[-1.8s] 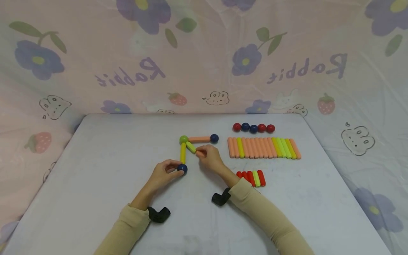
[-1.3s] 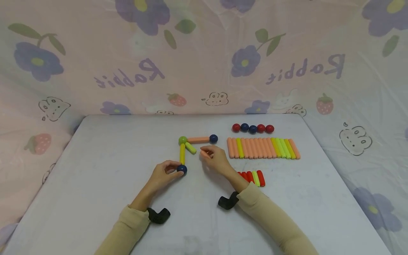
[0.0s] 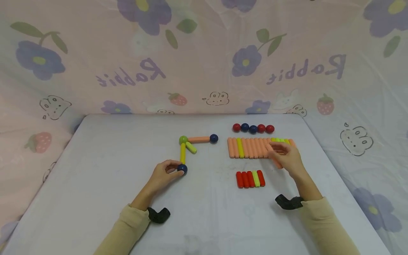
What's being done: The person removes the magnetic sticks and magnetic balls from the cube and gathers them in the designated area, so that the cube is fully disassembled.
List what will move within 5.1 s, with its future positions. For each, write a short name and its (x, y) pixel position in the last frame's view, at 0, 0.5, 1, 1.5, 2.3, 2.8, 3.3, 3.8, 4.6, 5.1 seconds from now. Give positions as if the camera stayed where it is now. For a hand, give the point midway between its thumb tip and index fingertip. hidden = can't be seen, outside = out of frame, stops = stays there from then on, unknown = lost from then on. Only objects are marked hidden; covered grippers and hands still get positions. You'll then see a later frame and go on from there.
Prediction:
long pink magnetic stick: (274, 157) (293, 151) (301, 149) stops
right hand: (272, 147) (292, 142) (301, 141) (302, 142) (289, 143) (253, 149) (224, 154) (203, 153) (189, 145) (191, 143)

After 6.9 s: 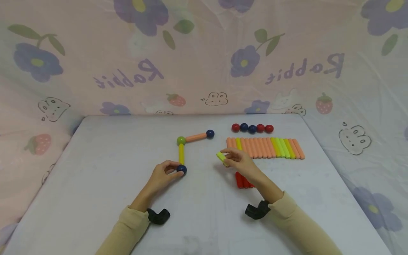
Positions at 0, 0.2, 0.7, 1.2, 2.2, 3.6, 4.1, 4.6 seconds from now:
short lime magnetic stick: (222, 159) (234, 161) (260, 168) (267, 176) stops
dark blue magnetic ball: (182, 170) (182, 170) (182, 170) (182, 169) (185, 171) (196, 175) (206, 180) (214, 179)
long yellow magnetic stick: (181, 154) (181, 154) (181, 154) (181, 154) (183, 155) (189, 160) (194, 168) (197, 173)
green magnetic ball: (181, 141) (181, 141) (181, 141) (181, 141) (182, 142) (183, 146) (184, 154) (181, 166)
long pink magnetic stick: (196, 137) (196, 137) (196, 137) (196, 137) (196, 138) (196, 139) (194, 144) (186, 152)
dark blue magnetic ball: (210, 134) (210, 134) (210, 134) (210, 134) (210, 134) (207, 132) (203, 134) (191, 139)
left hand: (183, 170) (183, 170) (183, 170) (183, 170) (187, 171) (183, 145) (186, 153) (183, 166)
right hand: (225, 156) (237, 159) (262, 166) (270, 176) (265, 175) (210, 178) (215, 183) (209, 182)

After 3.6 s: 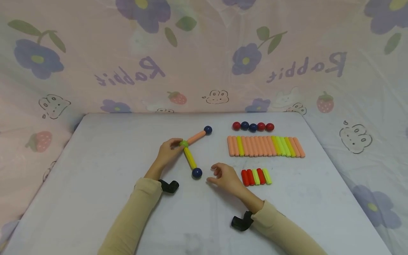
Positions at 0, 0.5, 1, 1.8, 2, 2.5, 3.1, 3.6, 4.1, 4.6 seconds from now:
dark blue magnetic ball: (197, 173) (207, 179) (215, 177) (220, 168) (221, 161) (224, 138) (227, 126) stops
long yellow magnetic stick: (190, 158) (195, 166) (198, 171) stops
green magnetic ball: (184, 145) (185, 152) (182, 164) (182, 168) stops
long pink magnetic stick: (196, 137) (195, 142) (187, 150) (185, 152) stops
dark blue magnetic ball: (208, 130) (204, 132) (192, 137) (188, 139) stops
left hand: (184, 144) (187, 151) (184, 164) (183, 168) stops
right hand: (211, 176) (216, 181) (210, 180) (215, 169) (218, 162) (223, 137) (228, 125) (228, 125) (230, 124) (206, 157)

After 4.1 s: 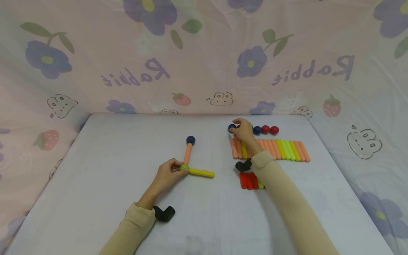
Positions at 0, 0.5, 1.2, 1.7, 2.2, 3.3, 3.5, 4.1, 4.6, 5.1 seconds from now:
long yellow magnetic stick: (201, 173) (203, 172) (199, 171) (199, 171) (210, 165) (279, 156) (289, 154) (309, 150) stops
right hand: (233, 126) (209, 159) (193, 172) (195, 171) (206, 163) (277, 147) (288, 145) (309, 143) (312, 146) (309, 144)

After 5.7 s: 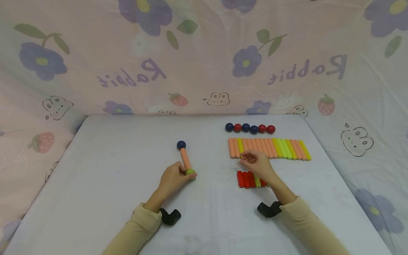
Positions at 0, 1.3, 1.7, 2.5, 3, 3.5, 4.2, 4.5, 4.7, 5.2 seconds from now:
green magnetic ball: (191, 174) (206, 175) (211, 171) (214, 168) (239, 152) (269, 135) (282, 128) stops
long pink magnetic stick: (186, 159) (190, 168) stops
dark blue magnetic ball: (181, 145) (175, 160) (176, 170) stops
left hand: (192, 175) (181, 161) (186, 172) stops
right hand: (242, 160) (205, 177) (208, 173) (209, 171) (237, 153) (268, 134) (285, 127) stops

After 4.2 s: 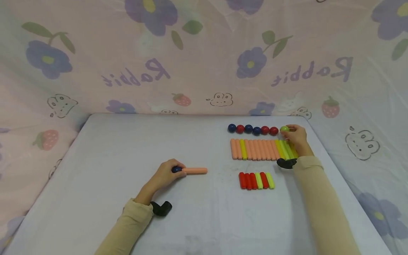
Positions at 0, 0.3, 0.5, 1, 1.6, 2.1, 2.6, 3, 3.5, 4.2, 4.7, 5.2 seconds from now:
long pink magnetic stick: (195, 171) (195, 171) (195, 171) (195, 171) (196, 171) (209, 180) (207, 181) (207, 181) (219, 173) (259, 156) (294, 150) (311, 148)
dark blue magnetic ball: (177, 169) (177, 169) (177, 170) (177, 169) (178, 171) (190, 179) stops
left hand: (187, 172) (187, 172) (187, 172) (187, 172) (188, 173) (201, 181) stops
right hand: (288, 129) (287, 130) (287, 131) (286, 129) (282, 134) (218, 177) (204, 182) (204, 182) (216, 172) (258, 151) (297, 146) (315, 146)

